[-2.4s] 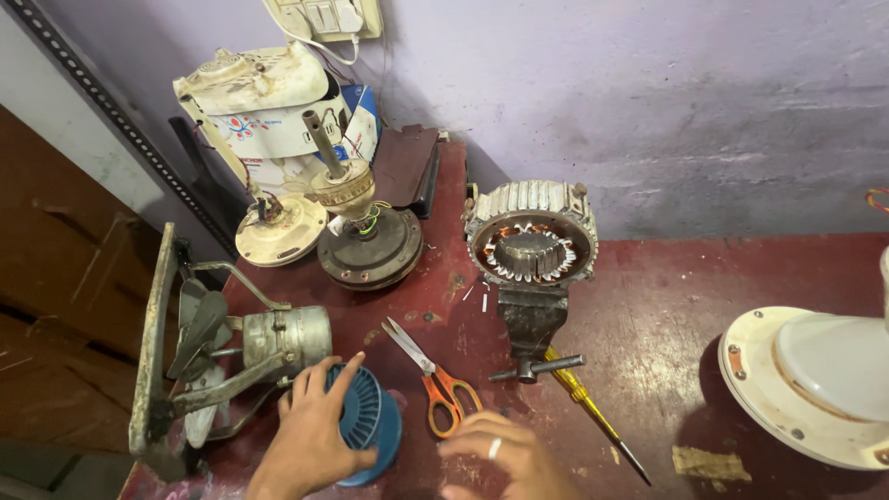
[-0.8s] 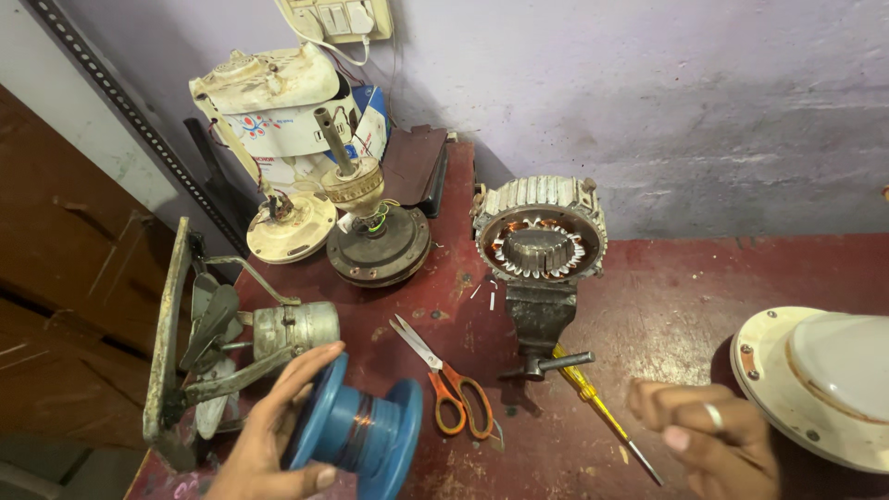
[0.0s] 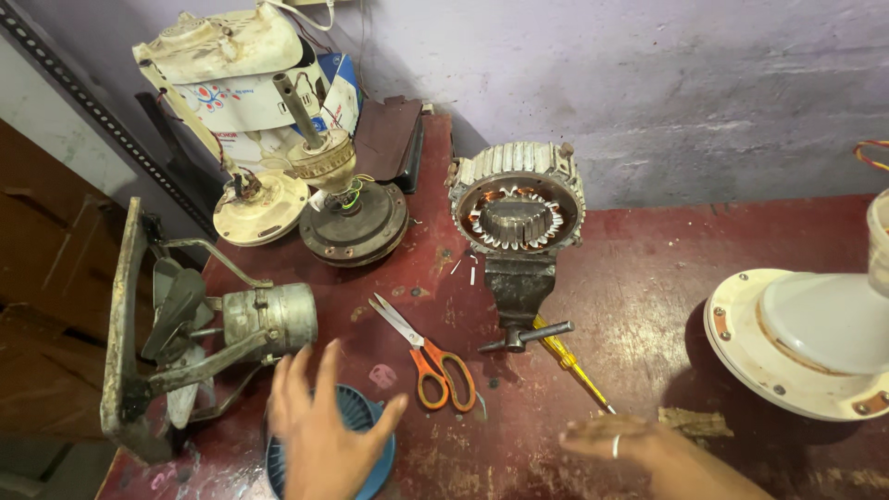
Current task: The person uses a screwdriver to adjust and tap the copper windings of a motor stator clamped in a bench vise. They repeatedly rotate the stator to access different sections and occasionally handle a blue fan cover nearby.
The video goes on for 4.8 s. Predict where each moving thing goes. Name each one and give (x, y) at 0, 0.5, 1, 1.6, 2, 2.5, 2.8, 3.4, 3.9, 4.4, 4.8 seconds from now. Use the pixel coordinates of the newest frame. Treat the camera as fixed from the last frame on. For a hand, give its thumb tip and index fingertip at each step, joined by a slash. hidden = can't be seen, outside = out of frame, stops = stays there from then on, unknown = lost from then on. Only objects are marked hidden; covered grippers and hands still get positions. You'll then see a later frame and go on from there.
left hand: (399, 401)/(332, 343) (531, 275)/(546, 252) (521, 276)/(544, 234) (524, 278)/(547, 238) (526, 279)/(548, 238) (527, 279)/(547, 239) (529, 275)/(537, 236) (498, 265)/(511, 227) (506, 259)/(515, 226) (517, 244)/(511, 226) (522, 246)/(518, 222)
right hand: (617, 481)/(560, 444) (554, 277)/(572, 263) (556, 272)/(564, 272) (568, 316)/(578, 301) (549, 281)/(560, 271) (571, 343)/(572, 324) (548, 282)/(549, 273) (531, 225)/(544, 231) (545, 257)/(560, 247) (532, 240)/(538, 230) (540, 268)/(557, 254)

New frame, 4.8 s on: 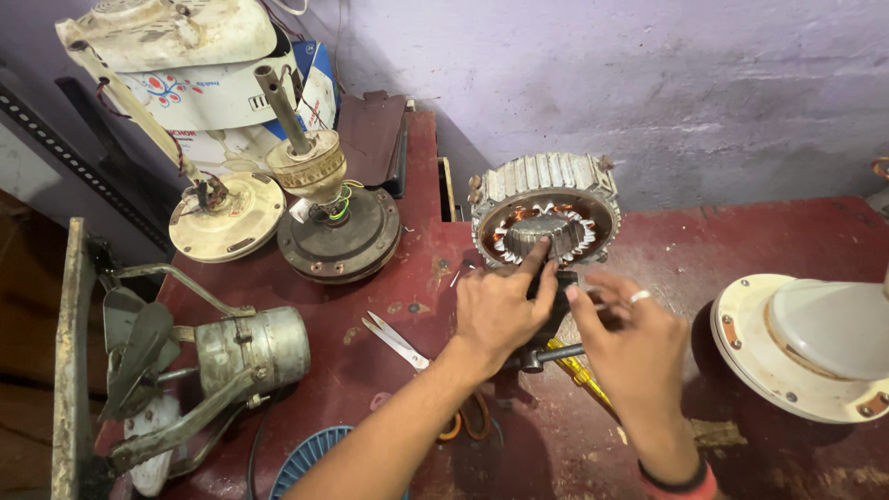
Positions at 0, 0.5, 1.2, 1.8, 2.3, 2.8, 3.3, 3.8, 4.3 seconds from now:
left hand: (552, 266)/(544, 240) (541, 271)/(537, 251) (557, 294)/(547, 226) (561, 292)/(549, 231) (568, 288)/(566, 266) (582, 292)/(566, 265) (571, 288)/(563, 275) (561, 280)/(557, 272) (556, 290)/(551, 288)
right hand: (578, 291)/(593, 275) (580, 270)/(584, 264) (589, 277)/(590, 271) (577, 263)/(580, 259) (579, 266)/(580, 274) (578, 254)/(579, 263) (571, 255)/(578, 257) (642, 199)/(604, 182) (652, 203)/(594, 189)

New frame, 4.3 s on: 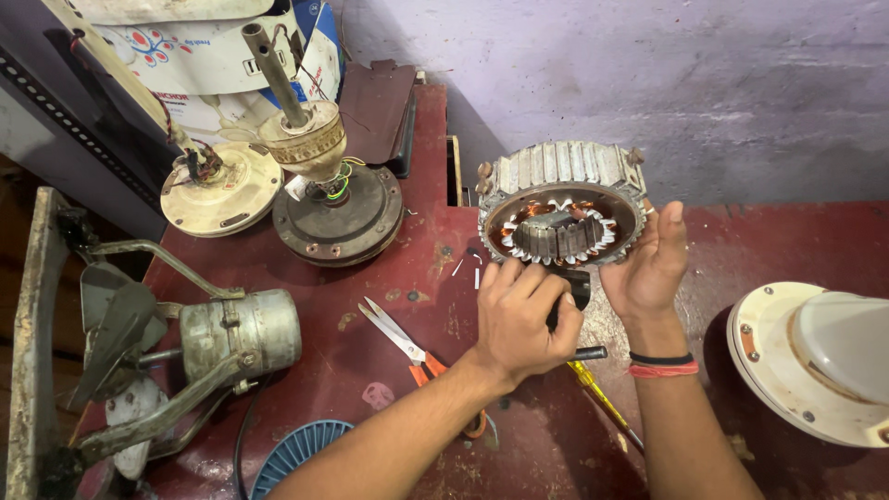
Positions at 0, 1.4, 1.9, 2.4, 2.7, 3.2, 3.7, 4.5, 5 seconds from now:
yellow-handled screwdriver: (599, 396) (599, 396) (599, 396) (599, 396) (599, 396) (599, 396) (599, 396) (746, 362) (709, 390)
left hand: (568, 299)/(562, 297) (590, 322)/(590, 317) (591, 344)/(578, 341) (597, 373)/(585, 367) (580, 445)/(563, 436) (529, 450)/(528, 424) (547, 299)/(559, 276) (546, 312)/(568, 276) (548, 315)/(575, 274)
right hand: (686, 207)/(618, 185) (578, 262)/(593, 200) (581, 264)/(594, 198) (582, 259)/(590, 195) (581, 264)/(591, 194) (586, 269)/(592, 196) (649, 379)/(652, 363) (733, 406)/(720, 388) (625, 326)/(643, 313)

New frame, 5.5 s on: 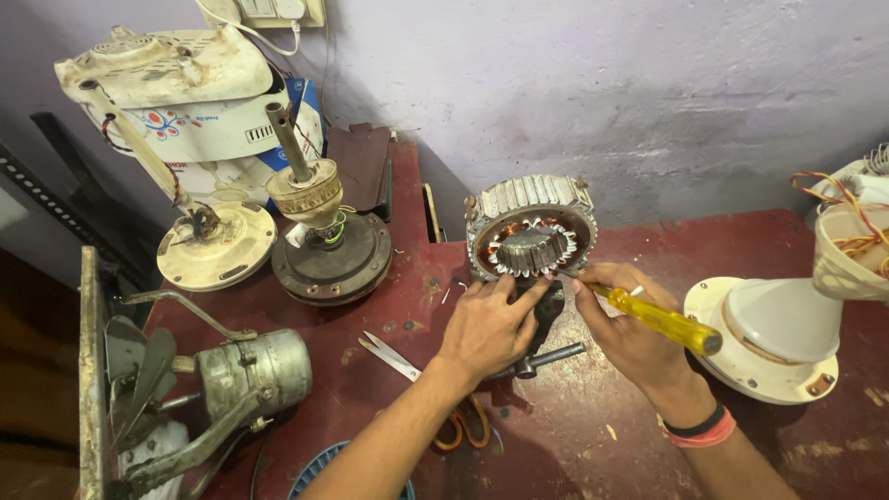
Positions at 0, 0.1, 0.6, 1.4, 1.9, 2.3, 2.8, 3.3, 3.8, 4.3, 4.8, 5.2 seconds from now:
yellow-handled screwdriver: (624, 301) (621, 302) (628, 335) (607, 346) (593, 347) (588, 334) (599, 364) (625, 363) (596, 385) stops
left hand: (532, 313)/(548, 278) (533, 312)/(548, 278) (532, 313)/(549, 276) (530, 311)/(547, 277) (530, 312)/(546, 276) (529, 312)/(546, 276) (528, 312)/(546, 277) (531, 313)/(550, 279) (530, 314)/(549, 278) (528, 311)/(546, 278) (525, 310)/(542, 282) (431, 270)/(434, 262)
right hand: (577, 286)/(586, 274) (576, 285)/(585, 274) (582, 296)/(593, 289) (574, 301)/(583, 299) (566, 299)/(570, 296) (560, 290)/(565, 282) (575, 311)/(583, 311) (621, 377)/(628, 375) (623, 257)/(617, 221) (557, 271)/(553, 226) (550, 270)/(557, 222) (569, 285)/(581, 277)

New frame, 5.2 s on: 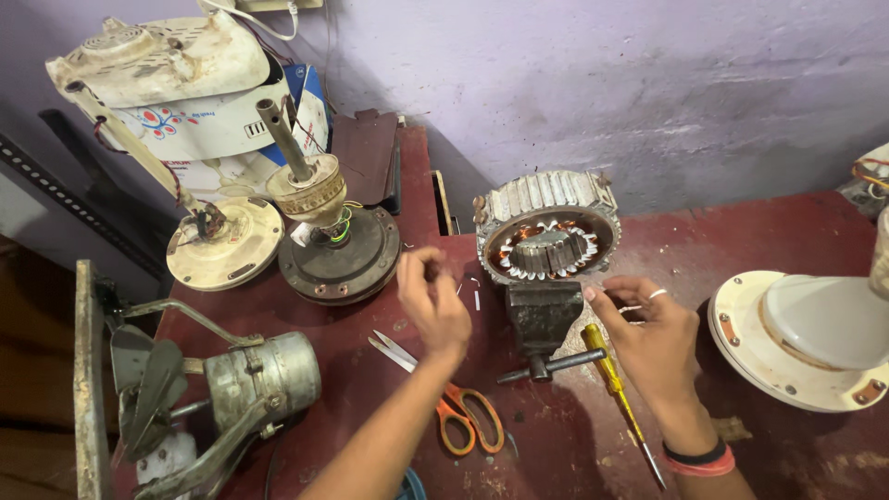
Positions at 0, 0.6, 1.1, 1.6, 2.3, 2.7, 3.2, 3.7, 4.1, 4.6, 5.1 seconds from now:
yellow-handled screwdriver: (618, 393) (618, 393) (618, 393) (618, 393) (618, 393) (618, 393) (661, 356) (699, 113) (559, 149) (535, 168) (531, 171)
left hand: (443, 273)/(446, 264) (483, 188)/(520, 196) (493, 187)/(531, 199) (495, 191)/(531, 199) (488, 180)/(533, 197) (446, 213)/(462, 214) (466, 262)/(438, 218) (569, 274)/(476, 229) (567, 268)/(505, 225) stops
right hand: (592, 292)/(606, 282) (586, 276)/(591, 278) (590, 280)/(596, 286) (591, 286)/(626, 264) (580, 281)/(586, 228) (629, 392)/(637, 380) (657, 366)/(656, 377) (666, 145)/(665, 136) (566, 177)/(561, 174) (576, 189)/(565, 188) (579, 193)/(568, 194)

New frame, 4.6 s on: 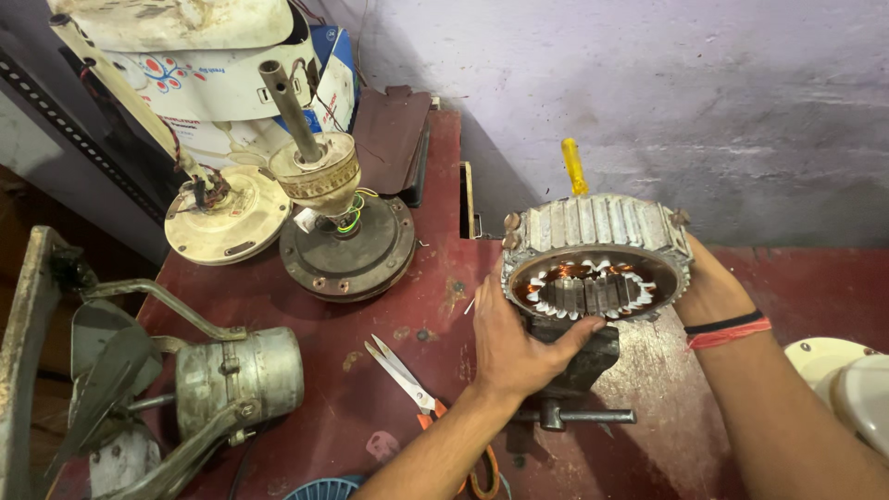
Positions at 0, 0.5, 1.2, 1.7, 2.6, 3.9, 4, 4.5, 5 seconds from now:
yellow-handled screwdriver: (579, 185) (572, 186) (589, 184) (579, 145) (503, 204) (692, 401) (680, 421) (678, 456) (678, 456)
left hand: (600, 323)/(534, 250) (597, 320)/(533, 247) (600, 321)/(533, 254) (601, 320)/(535, 248) (599, 321)/(532, 245) (616, 335)/(542, 267) (603, 332)/(504, 268) (550, 363)/(528, 375) (555, 355)/(527, 372)
right hand: (622, 214)/(609, 210) (625, 219)/(611, 217) (623, 219)/(608, 220) (608, 191)/(592, 171) (562, 221)/(536, 222) (670, 425)/(679, 416) (660, 447)/(673, 435) (677, 388)/(689, 367) (606, 335)/(624, 257)

